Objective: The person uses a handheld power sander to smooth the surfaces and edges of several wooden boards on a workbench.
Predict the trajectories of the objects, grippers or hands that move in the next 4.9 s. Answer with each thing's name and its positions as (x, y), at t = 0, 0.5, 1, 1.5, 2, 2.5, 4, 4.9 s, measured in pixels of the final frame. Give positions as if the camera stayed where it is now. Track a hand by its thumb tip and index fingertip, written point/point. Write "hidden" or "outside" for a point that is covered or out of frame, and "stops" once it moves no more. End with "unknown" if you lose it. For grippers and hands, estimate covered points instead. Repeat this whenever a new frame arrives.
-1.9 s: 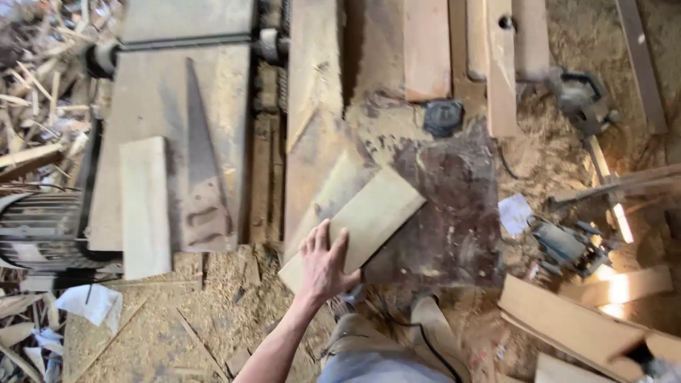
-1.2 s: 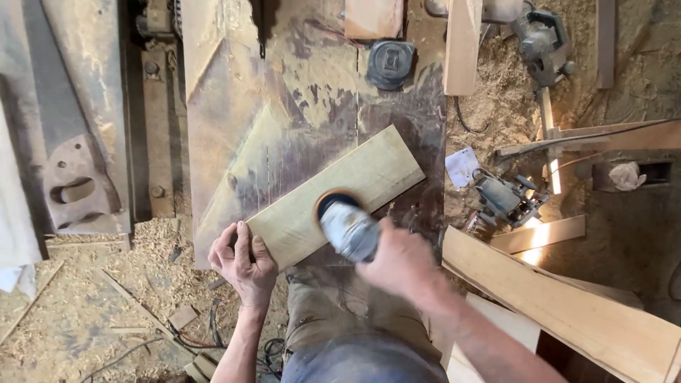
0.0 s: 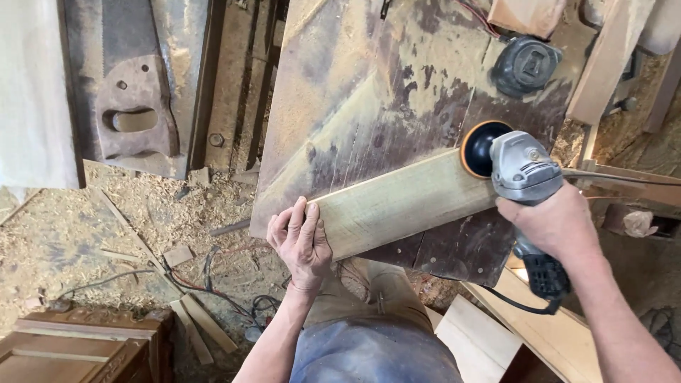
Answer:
handheld power disc sander: (527, 186) (483, 191) (426, 212) (529, 190) (552, 209) (491, 235) (377, 219) (421, 217)
left hand: (318, 219)/(316, 205) (311, 220)/(313, 207) (323, 218)/(315, 212) (323, 221)/(316, 213) (317, 220)/(316, 214) (320, 220)/(314, 211) (328, 255)/(322, 250) (332, 256)/(327, 251)
right hand: (501, 206)/(517, 193) (458, 217)/(476, 197) (400, 240)/(435, 217) (493, 206)/(525, 197) (527, 226)/(538, 227) (462, 255)/(493, 243) (359, 246)/(395, 220) (400, 244)/(430, 223)

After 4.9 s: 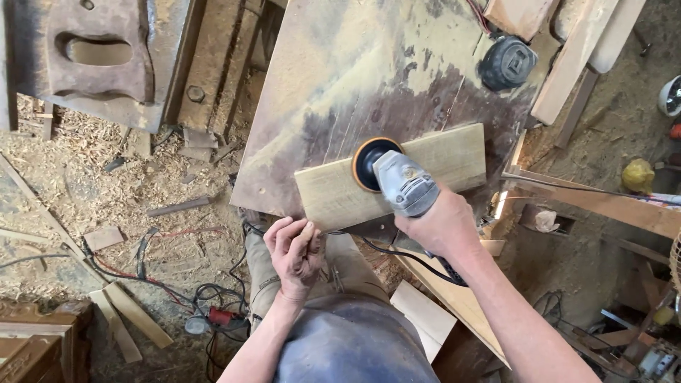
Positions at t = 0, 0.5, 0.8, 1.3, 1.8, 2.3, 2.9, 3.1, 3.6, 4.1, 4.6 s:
short pale wooden board: (392, 177) (393, 180) (394, 177) (394, 176) (392, 177) (394, 175) (393, 178) (395, 175) (397, 174) (406, 178) (410, 197)
handheld power disc sander: (412, 193) (484, 175) (513, 173) (494, 206) (450, 216) (392, 227) (487, 168) (405, 184) (376, 202) (551, 230) (505, 359)
left hand: (318, 230)/(314, 224) (319, 231)/(315, 225) (317, 231)/(315, 225) (314, 232)/(313, 225) (315, 235)/(309, 228) (316, 234)/(311, 231) (313, 236)/(307, 233) (312, 231)/(307, 230) (312, 231)/(307, 230) (307, 202)/(323, 166) (302, 241)/(382, 259)
right hand: (393, 217)/(418, 199) (453, 195)/(478, 182) (489, 190)/(497, 188) (472, 222)/(480, 222) (425, 237)/(451, 222) (379, 252)/(403, 234) (459, 191)/(470, 186) (371, 216)/(406, 199) (360, 233)/(388, 211) (525, 236)/(527, 234) (487, 351)/(489, 353)

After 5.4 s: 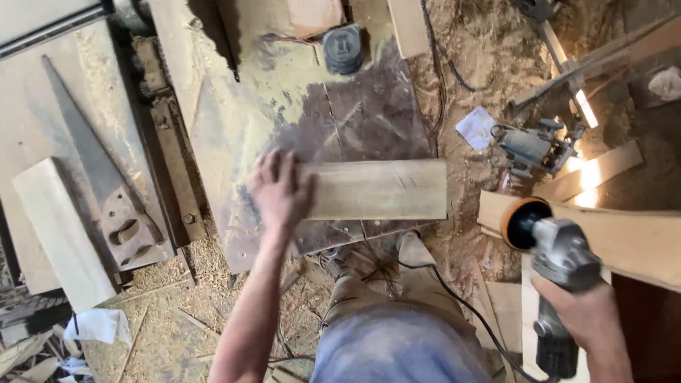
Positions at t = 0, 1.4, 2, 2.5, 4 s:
short pale wooden board: (356, 190) (362, 208) (336, 209) (338, 217) (349, 215)
handheld power disc sander: (564, 271) (467, 181) (310, 220) (378, 215) (404, 212)
left hand: (314, 172)/(296, 150) (293, 246)/(289, 241) (286, 249)/(284, 256) (288, 250)/(288, 261) (290, 249)/(289, 259)
right hand: (537, 284)/(545, 284) (438, 210)/(464, 202) (293, 251)/(317, 231) (353, 247)/(384, 233) (378, 233)/(406, 227)

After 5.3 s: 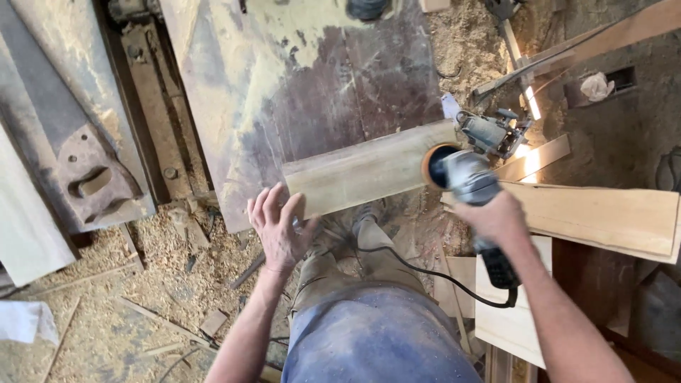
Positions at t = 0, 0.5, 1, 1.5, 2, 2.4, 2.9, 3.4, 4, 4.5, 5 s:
short pale wooden board: (372, 169) (383, 157) (378, 146) (380, 147) (381, 142) (380, 144) (377, 147) (392, 144) (406, 94) (403, 87) (410, 146)
handheld power disc sander: (476, 188) (562, 270) (382, 186) (445, 154) (365, 202) (380, 195) (419, 177) (544, 202) (531, 211) (544, 210) (553, 243)
left hand: (321, 214)/(302, 195) (313, 192)/(313, 180) (317, 205)/(300, 186) (275, 181)/(287, 171) (276, 170)/(288, 162) (274, 174)/(288, 167) (276, 180)/(286, 169) (334, 211)/(335, 174) (402, 132)/(396, 105) (447, 149)/(413, 105) (409, 207)/(396, 158)
right hand: (447, 214)/(469, 206) (541, 265)/(544, 266) (386, 213)/(399, 197) (429, 182)/(456, 167) (370, 230)/(389, 208) (374, 225)/(399, 207) (410, 206)/(432, 194) (529, 198)/(529, 199) (513, 225)/(521, 219) (529, 224)/(531, 219) (528, 255)/(533, 258)

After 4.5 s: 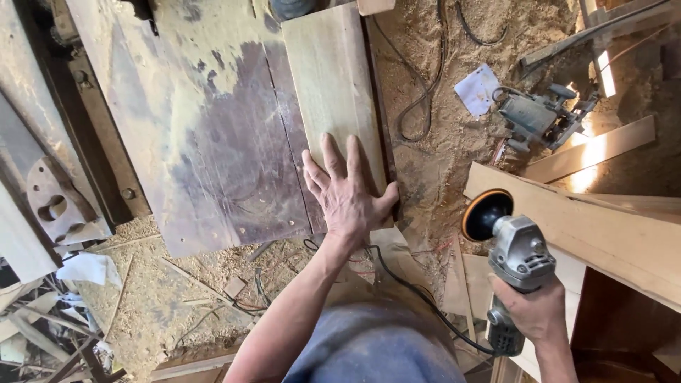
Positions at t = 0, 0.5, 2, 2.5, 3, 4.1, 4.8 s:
short pale wooden board: (338, 115) (307, 211) (309, 205) (321, 223) (309, 188) (402, 164) (452, 171)
handheld power disc sander: (519, 266) (518, 309) hidden hidden (513, 336) (466, 309) (416, 281)
left hand: (396, 187)/(348, 138) (278, 296)/(291, 224) (259, 247)/(285, 188) (305, 281)/(306, 215) (312, 265)/(315, 217) (353, 190)/(343, 164) (387, 181)/(391, 167)
right hand: (495, 280)/(502, 272) (485, 316)/(493, 319) unknown

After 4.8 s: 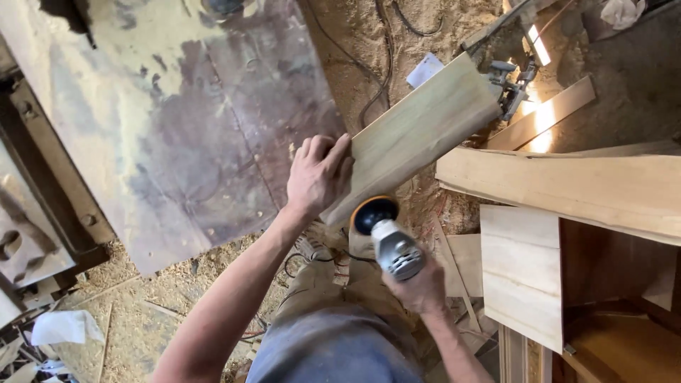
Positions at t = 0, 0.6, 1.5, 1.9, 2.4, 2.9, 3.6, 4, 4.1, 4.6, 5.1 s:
short pale wooden board: (410, 138) (413, 138) (409, 142) (404, 138) (400, 147) (214, 161) (214, 161) (215, 159) (211, 161) (193, 196) (222, 202)
handheld power disc sander: (398, 255) (497, 192) (364, 290) (392, 312) (533, 289) (547, 221) (129, 343) outside outside outside outside
left hand: (348, 154)/(349, 140) (352, 158)/(352, 136) (349, 162)/(348, 143) (340, 163)/(345, 152) (364, 225)/(343, 159) (365, 337)/(371, 291) outside/(129, 361) outside outside outside outside
right hand: (386, 263)/(400, 246) (510, 181)/(478, 180) (378, 279)/(349, 273) (405, 304)/(380, 294) (553, 285)/(523, 272) (587, 219)/(538, 191) outside/(119, 316) (242, 215)/(170, 186) (234, 217)/(159, 188) (198, 233)/(165, 251) (225, 258)/(195, 257)

